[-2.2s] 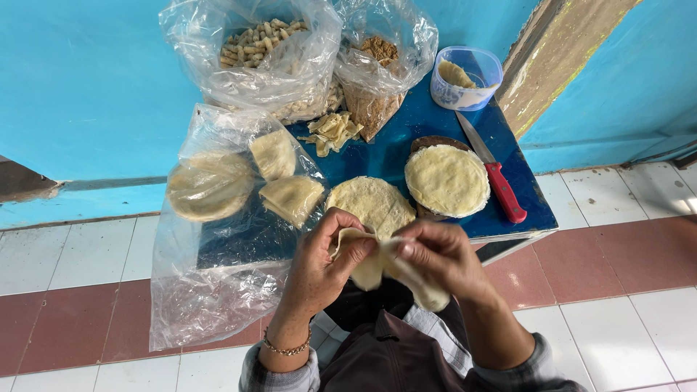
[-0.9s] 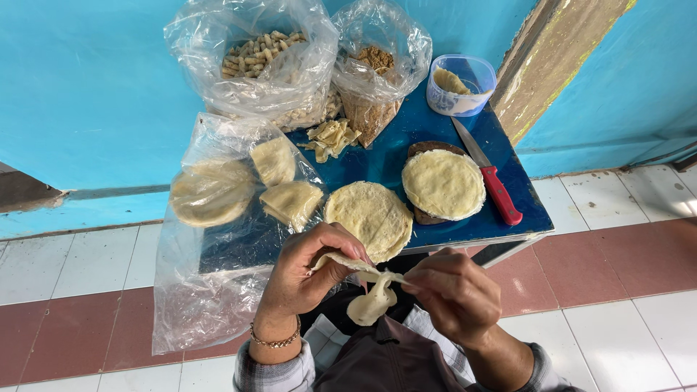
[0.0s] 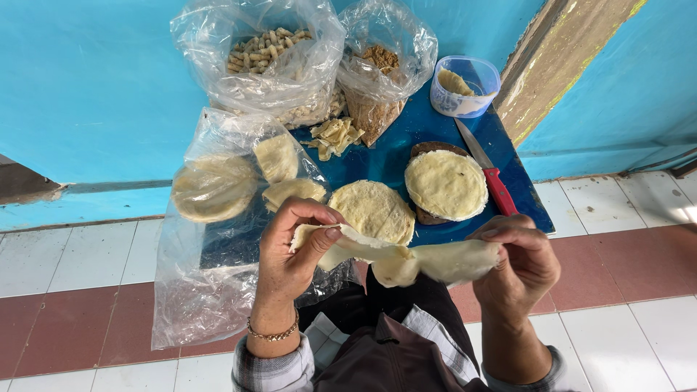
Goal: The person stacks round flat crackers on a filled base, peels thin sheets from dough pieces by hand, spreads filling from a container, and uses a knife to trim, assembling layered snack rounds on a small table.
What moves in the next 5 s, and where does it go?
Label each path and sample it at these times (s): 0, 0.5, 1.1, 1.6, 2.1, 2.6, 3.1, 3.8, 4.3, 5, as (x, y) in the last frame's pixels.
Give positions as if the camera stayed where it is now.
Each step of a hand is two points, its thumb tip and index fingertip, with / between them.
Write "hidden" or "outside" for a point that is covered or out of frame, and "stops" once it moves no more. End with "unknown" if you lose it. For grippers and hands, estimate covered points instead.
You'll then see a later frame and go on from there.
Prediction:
thin round dough sheet: (452, 261) (481, 249) (459, 202) (464, 186) (484, 185) (452, 181) (446, 180) stops
thin round dough sheet: (354, 248) (333, 229) (378, 228) (378, 228) (378, 228) (378, 228) (356, 216) (351, 219) (365, 250) (386, 274)
left hand: (338, 230)/(329, 222) (334, 206)/(331, 200) (424, 214)/(421, 175) (429, 173)/(431, 171) (447, 158)/(449, 156) (420, 154)/(421, 151) (363, 183)/(358, 182) (323, 196)/(332, 183) (350, 265)/(357, 213) (387, 267)/(396, 257)
right hand: (491, 246)/(493, 235) (496, 209)/(500, 205) (447, 185)/(443, 176) (479, 166)/(474, 158) (494, 151)/(491, 146) (435, 142)/(437, 136) (412, 192)/(412, 186) (377, 227)/(370, 222) (404, 245)/(396, 228) (491, 198)/(500, 176)

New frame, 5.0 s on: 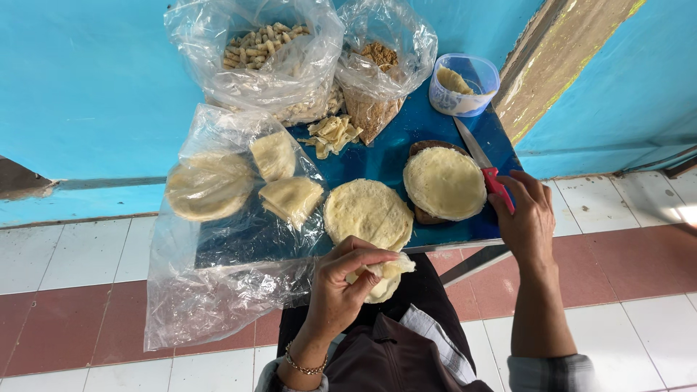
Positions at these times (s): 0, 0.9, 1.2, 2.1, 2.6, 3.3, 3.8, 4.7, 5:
red-handled knife: (487, 170) (487, 170) (487, 170) (487, 170) (486, 166) (430, 269) (431, 276) (419, 276) (425, 275)
thin round dough sheet: (384, 274) (395, 291) (392, 292) (390, 287) (393, 273) (384, 292) stops
left hand: (385, 267)/(394, 257) (391, 292)/(392, 278) (394, 293)/(389, 281) (394, 287)/(391, 279) (380, 263)/(380, 267) (385, 260)/(389, 253) (380, 269)/(385, 260) (385, 273)/(388, 255) (386, 271)/(388, 268)
right hand: (489, 197)/(498, 176) (404, 309)/(407, 281) (401, 302)/(408, 286) (402, 286)/(408, 266) (497, 188)/(509, 173) (456, 289)/(465, 260) (457, 300)/(462, 267) (449, 301)/(452, 266) (450, 297)/(456, 264)

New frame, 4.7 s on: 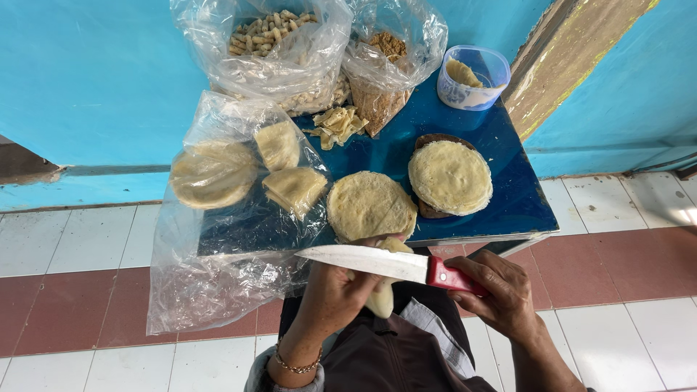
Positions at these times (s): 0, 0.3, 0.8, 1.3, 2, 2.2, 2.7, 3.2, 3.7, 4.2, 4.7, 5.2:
red-handled knife: (420, 270) (426, 269) (469, 191) (488, 157) stops
thin round dough sheet: (382, 291) (383, 290) (355, 261) (369, 242) (381, 261) (376, 257) (377, 256) (356, 250) (372, 211) (446, 202) (457, 179) (447, 178)
left hand: (386, 266)/(390, 248) (387, 264)/(389, 262) (352, 231)/(371, 228) (375, 223)/(377, 229) (391, 240)/(394, 243) (391, 244)/(390, 240) (393, 242)/(393, 240) (367, 223)/(371, 221) (355, 188)/(373, 176) (425, 178)/(432, 172) (444, 144)/(443, 140) (429, 155)/(430, 140)
right hand: (449, 296)/(454, 261) (450, 292)/(458, 260) (492, 224)/(491, 208) (477, 175)/(481, 164) (404, 224)/(400, 220) (407, 226)/(406, 217) (426, 218)/(428, 210) (481, 187)/(484, 182) (398, 189)/(384, 182) (464, 186)/(462, 179) (476, 146)/(472, 149) (458, 153)/(463, 145)

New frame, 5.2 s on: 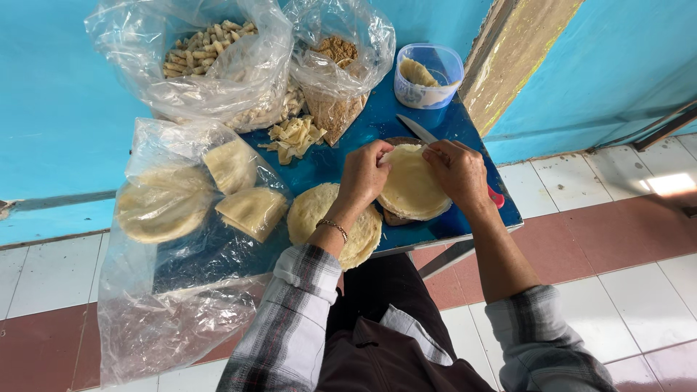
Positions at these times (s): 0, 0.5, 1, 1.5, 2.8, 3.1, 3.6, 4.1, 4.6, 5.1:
stack of round dough sheets: (332, 225) (332, 225) (322, 229) (330, 229) (332, 233) (336, 242) (354, 253) (346, 275) (321, 249) (321, 248)
left hand: (395, 158)/(394, 143) (352, 182)/(351, 170) (328, 274)/(326, 269) (322, 248)/(335, 237) (342, 266)/(337, 253) (345, 266)/(339, 269) (389, 304)/(379, 283) (319, 265)/(340, 253) (301, 260)/(333, 235) (292, 265)/(327, 241)
right hand: (424, 153)/(427, 145) (448, 153)/(478, 123) (341, 271)/(329, 239) (354, 258)/(347, 240) (348, 264)/(347, 253) (368, 251)/(369, 224) (414, 243)/(376, 244) (366, 235)/(374, 206) (334, 293)/(332, 272) (333, 328)/(331, 318)

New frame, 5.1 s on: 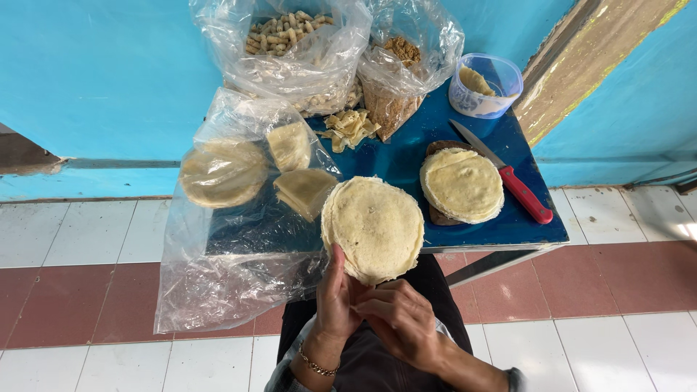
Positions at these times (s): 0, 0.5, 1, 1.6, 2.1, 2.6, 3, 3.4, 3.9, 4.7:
left hand: (329, 248)/(362, 231) (351, 258)/(355, 236) (339, 237)/(365, 221) (337, 245)/(366, 224) (330, 245)/(361, 223) (329, 255)/(356, 229) (336, 259)/(364, 233) (345, 264)/(371, 238) (335, 259)/(362, 236) (357, 264)/(366, 244)
right hand: (362, 313)/(365, 302) (400, 118)/(396, 100) (374, 273)/(376, 256) (372, 268)/(379, 255) (376, 278)/(380, 263) (379, 282)/(381, 265) (371, 276)/(373, 258) (372, 276)/(380, 260) (398, 285)/(384, 287) (376, 280)/(383, 264)

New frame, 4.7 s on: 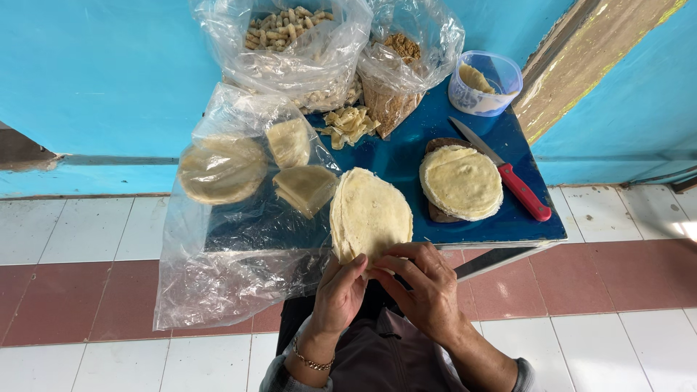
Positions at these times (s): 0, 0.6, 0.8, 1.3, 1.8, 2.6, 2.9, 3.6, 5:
stack of round dough sheets: (370, 218) (366, 226) (365, 231) (365, 228) (366, 228) (359, 232) (356, 225) (357, 225) (331, 243)
thin speckled dough sheet: hidden hidden hidden hidden hidden (367, 242) (362, 236) (372, 228) (420, 203)
left hand: (356, 262)/(365, 241) (359, 271)/(359, 235) (340, 266)/(342, 240) (355, 265)/(363, 230) (366, 267)/(365, 230) (363, 265)/(368, 241) (354, 243)/(355, 222) (355, 246)/(358, 221) (301, 251)/(310, 215)
right hand: (376, 277)/(382, 261) (392, 261)/(391, 254) (402, 284)/(407, 260) (390, 277)/(392, 265) (391, 262)/(395, 251) (373, 251)/(378, 233) (372, 258)/(381, 250) (376, 238)/(380, 226) (454, 165)/(458, 168)

